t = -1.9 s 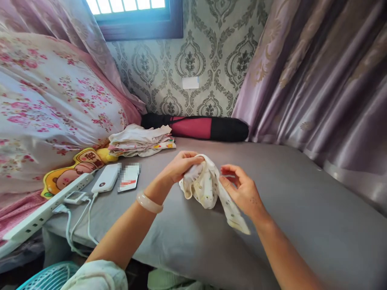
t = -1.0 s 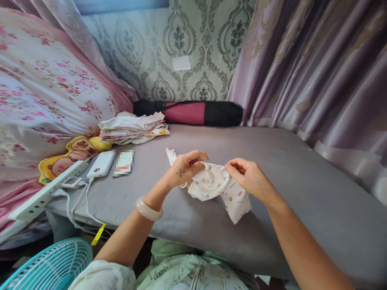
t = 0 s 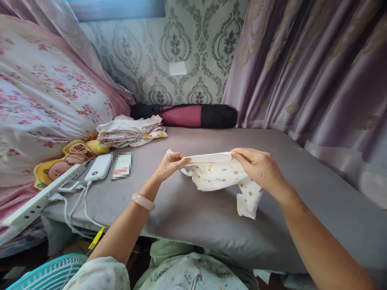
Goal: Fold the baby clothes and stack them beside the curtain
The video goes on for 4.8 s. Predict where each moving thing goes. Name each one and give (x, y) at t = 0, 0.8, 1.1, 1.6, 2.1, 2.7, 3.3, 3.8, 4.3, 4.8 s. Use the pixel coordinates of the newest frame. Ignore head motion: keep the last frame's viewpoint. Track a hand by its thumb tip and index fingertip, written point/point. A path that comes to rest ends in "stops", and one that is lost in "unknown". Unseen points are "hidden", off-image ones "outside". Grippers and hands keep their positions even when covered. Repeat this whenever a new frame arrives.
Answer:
white patterned baby shirt: (215, 172) (211, 181) (211, 171) (212, 170) (217, 132) (216, 155) (216, 152) (206, 200) (205, 194) (206, 171)
left hand: (191, 160)/(187, 164) (179, 142)/(176, 144) (180, 133)/(179, 137) (185, 133)/(182, 134) (180, 105)/(178, 107) (190, 113)/(189, 115) (157, 126)/(161, 125) (189, 156)/(186, 160) (192, 156)/(190, 159) (194, 143)/(193, 146)
right hand: (236, 155)/(229, 154) (250, 135)/(246, 138) (248, 134)/(246, 142) (252, 135)/(249, 140) (276, 112)/(261, 119) (255, 108)/(249, 116) (265, 132)/(255, 129) (229, 157)/(231, 163) (224, 161)/(226, 165) (220, 146)/(222, 150)

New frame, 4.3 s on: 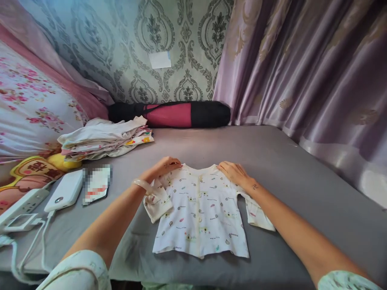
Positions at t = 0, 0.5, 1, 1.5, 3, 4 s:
white patterned baby shirt: (200, 209) (199, 179) (200, 179) (199, 176) stops
left hand: (182, 165)/(181, 168) (184, 148)/(184, 150) (185, 148)/(182, 150) (184, 148)/(181, 146) (226, 165)/(223, 152) (195, 175)/(197, 169)
right hand: (219, 167)/(221, 172) (214, 150)/(216, 152) (211, 148)/(211, 149) (222, 144)/(221, 144) (224, 157)/(223, 153) (208, 154)/(210, 148)

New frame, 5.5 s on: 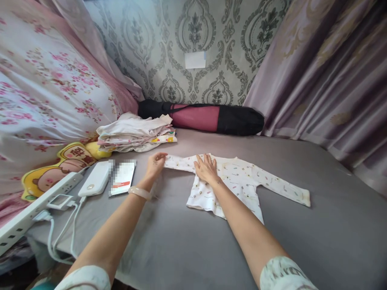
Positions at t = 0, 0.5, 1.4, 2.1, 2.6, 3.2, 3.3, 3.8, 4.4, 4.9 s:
left hand: (166, 158)/(167, 156) (159, 163)/(162, 162) (180, 170)/(175, 166) (196, 199)/(189, 207) (195, 200)/(196, 191) (191, 173)/(189, 181) (193, 172)/(191, 178) (194, 176)/(193, 175) (195, 175)/(198, 167) (212, 185)/(212, 172)
right hand: (195, 162)/(197, 156) (193, 163)/(197, 156) (201, 160)/(202, 153) (255, 219)/(259, 224) (267, 221)/(255, 207) (260, 187)/(261, 194) (255, 185)/(258, 188) (259, 190)/(258, 187) (258, 189)/(256, 182) (235, 189)/(236, 178)

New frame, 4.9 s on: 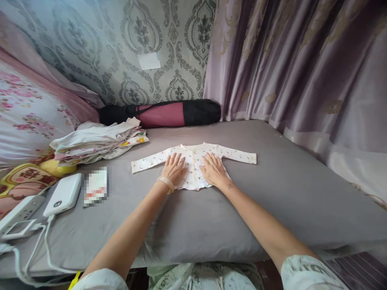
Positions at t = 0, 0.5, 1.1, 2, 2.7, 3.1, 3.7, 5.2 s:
left hand: (185, 168)/(184, 158) (186, 177)/(182, 163) (212, 154)/(212, 148) (224, 161)/(218, 147) (223, 161)/(217, 146) (188, 142)/(186, 144) (191, 152)/(191, 147) (186, 156)/(187, 151)
right hand: (203, 166)/(204, 157) (198, 170)/(200, 160) (255, 154)/(259, 155) (246, 130)/(247, 130) (228, 129)/(229, 130) unknown

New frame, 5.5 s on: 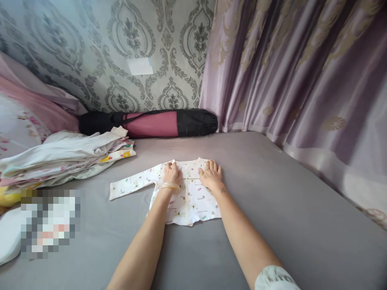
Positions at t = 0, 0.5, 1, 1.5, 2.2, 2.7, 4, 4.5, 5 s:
white patterned baby shirt: (187, 192) (187, 191) (187, 188) (190, 201) (190, 201) (190, 201) (187, 191) (185, 191) (184, 194)
left hand: (178, 171)/(177, 163) (189, 174)/(187, 166) (192, 171)/(186, 163) (130, 167)/(152, 150) (116, 165)/(122, 168) (127, 175)/(127, 176) (119, 157)/(114, 159) (129, 153)/(125, 156) (161, 149)/(161, 152)
right hand: (201, 168)/(208, 161) (193, 173)/(193, 165) (202, 169)/(208, 161) outside/(120, 266) unknown

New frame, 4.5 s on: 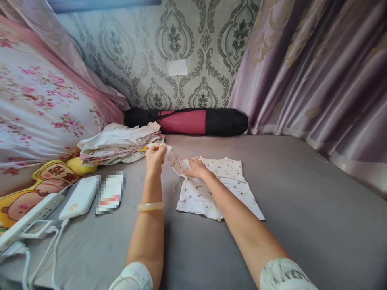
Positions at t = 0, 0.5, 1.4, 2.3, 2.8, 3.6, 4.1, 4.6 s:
left hand: (167, 145)/(163, 148) (196, 145)/(194, 148) (192, 174)/(196, 160) (205, 170)/(201, 162) (206, 169)/(197, 160) (208, 170)/(201, 161) (204, 168)/(194, 160) (199, 167)/(191, 160)
right hand: (183, 167)/(188, 159) (220, 161)/(211, 163) (226, 171)/(224, 163) (210, 173)/(210, 164) (215, 170)/(218, 162) (214, 170)/(218, 162) (221, 168)/(228, 162) (232, 166)/(238, 163)

